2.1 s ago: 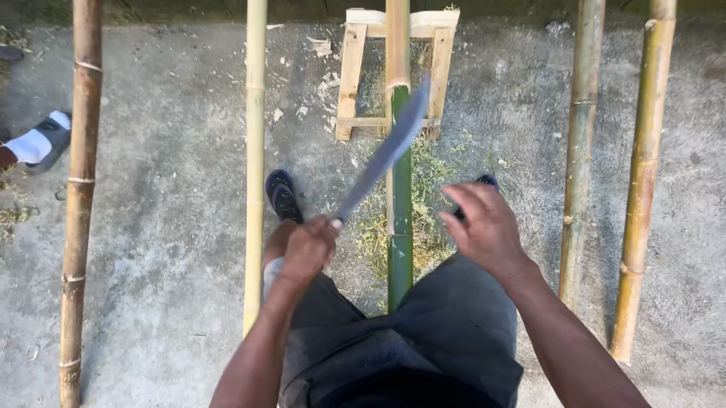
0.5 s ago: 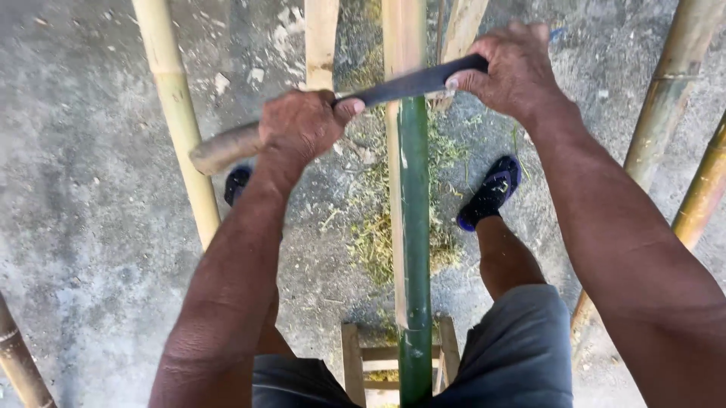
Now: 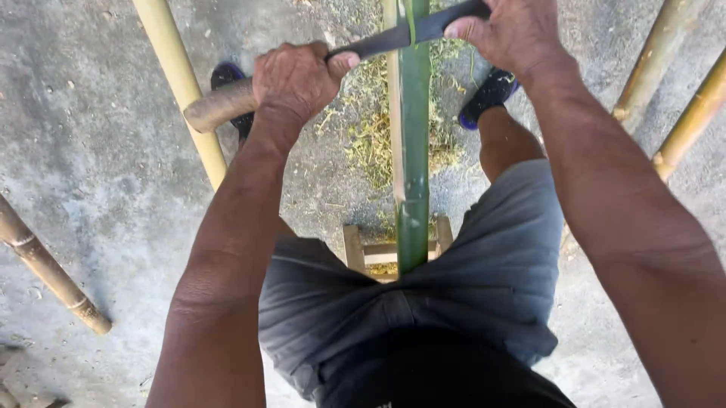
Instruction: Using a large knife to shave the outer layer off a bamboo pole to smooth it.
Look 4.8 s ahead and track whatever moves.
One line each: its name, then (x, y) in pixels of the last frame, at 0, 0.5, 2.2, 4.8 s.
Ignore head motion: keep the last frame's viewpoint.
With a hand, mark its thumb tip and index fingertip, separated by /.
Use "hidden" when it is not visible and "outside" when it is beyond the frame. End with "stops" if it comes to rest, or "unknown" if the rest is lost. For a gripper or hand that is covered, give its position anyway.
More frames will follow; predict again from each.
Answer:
large knife with wooden handle: (372, 45) (383, 201) outside (364, 21)
left hand: (359, 57)/(322, 65) (369, 213)/(340, 213) outside/(328, 7) (353, 30)/(325, 39)

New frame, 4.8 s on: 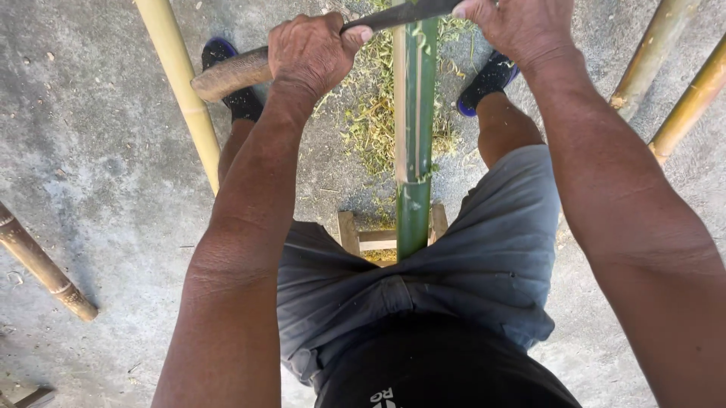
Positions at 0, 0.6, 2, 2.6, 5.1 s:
large knife with wooden handle: (380, 20) (381, 175) (384, 23) (386, 147) outside
left hand: (369, 31)/(336, 36) (375, 182)/(343, 184) (373, 34)/(334, 46) (377, 156)/(348, 163) outside

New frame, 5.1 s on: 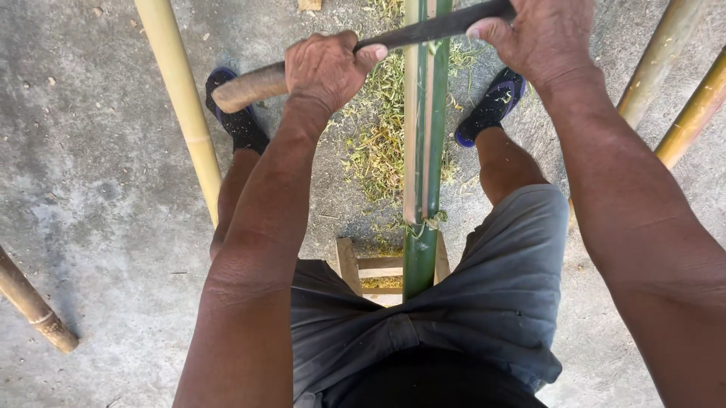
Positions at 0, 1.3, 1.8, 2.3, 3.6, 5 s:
large knife with wooden handle: (397, 39) (400, 206) (405, 137) outside (415, 106) (398, 60)
left hand: (386, 54)/(353, 61) (388, 214)/(358, 217) (387, 149)/(355, 166) outside (385, 122)/(351, 130) (376, 74)/(345, 89)
right hand: (475, 41)/(498, 7) (451, 213)/(478, 197) (459, 142)/(483, 124) outside (469, 110)/(496, 91) (463, 59)/(485, 54)

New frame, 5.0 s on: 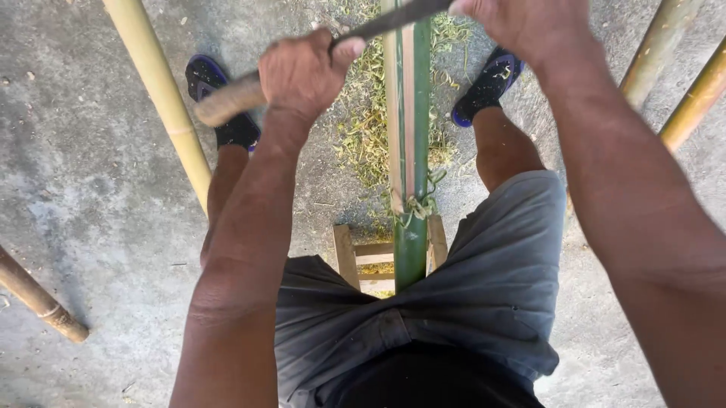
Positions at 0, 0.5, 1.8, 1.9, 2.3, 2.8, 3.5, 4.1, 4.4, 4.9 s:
large knife with wooden handle: (380, 25) (387, 175) (390, 200) (386, 189) (381, 175) (376, 184) (363, 138) (377, 165) (366, 151) (394, 180)
left hand: (357, 41)/(327, 61) (372, 188)/(339, 197) (370, 203)/(336, 207) (367, 200)/(336, 202) (366, 187)/(339, 190) (366, 193)/(339, 194) (353, 159)/(331, 164) (373, 180)/(345, 185) (369, 171)/(343, 178) (384, 189)/(354, 190)
right hand: (450, 18)/(476, 12) (440, 180)/(469, 159) (442, 197)/(467, 176) (440, 196)/(469, 180) (439, 181)/(457, 161) (517, 171)/(557, 141) (522, 226)/(555, 205) (516, 217)/(549, 197) stops

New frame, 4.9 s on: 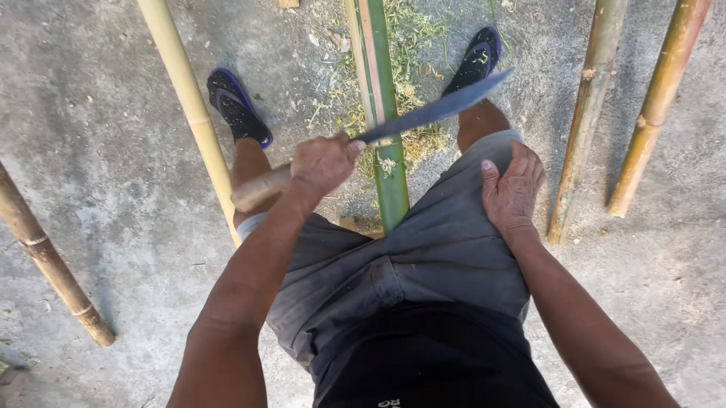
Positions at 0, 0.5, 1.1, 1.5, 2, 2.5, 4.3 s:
large knife with wooden handle: (370, 135) (375, 171) (379, 128) (372, 145) (370, 155) (362, 115) outside
left hand: (360, 140)/(338, 149) (363, 164)/(348, 169) (368, 139)/(353, 150) (362, 144)/(345, 155) (363, 161)/(346, 170) (347, 126)/(330, 140) (325, 13)/(317, 40)
right hand: (484, 164)/(514, 141) (486, 163)/(518, 140) (491, 162)/(529, 139) (489, 160)/(526, 136) (454, 153)/(476, 120) (416, 104)/(442, 86) outside

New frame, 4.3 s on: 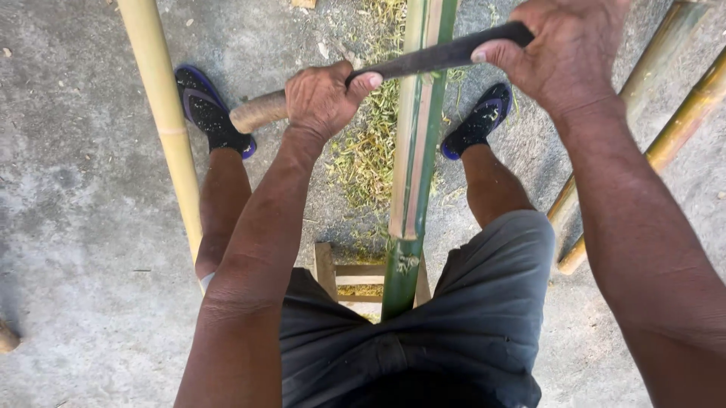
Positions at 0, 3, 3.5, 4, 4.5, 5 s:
large knife with wooden handle: (408, 65) (411, 60) (405, 47) (409, 8) outside outside
left hand: (375, 83)/(348, 94) (373, 74)/(346, 90) (376, 55)/(344, 71) (376, 30)/(352, 48) (377, 20)/(354, 41) (371, 25)/(349, 49)
right hand: (477, 55)/(510, 43) (487, 66)/(523, 49) (495, 43)/(531, 28) unknown

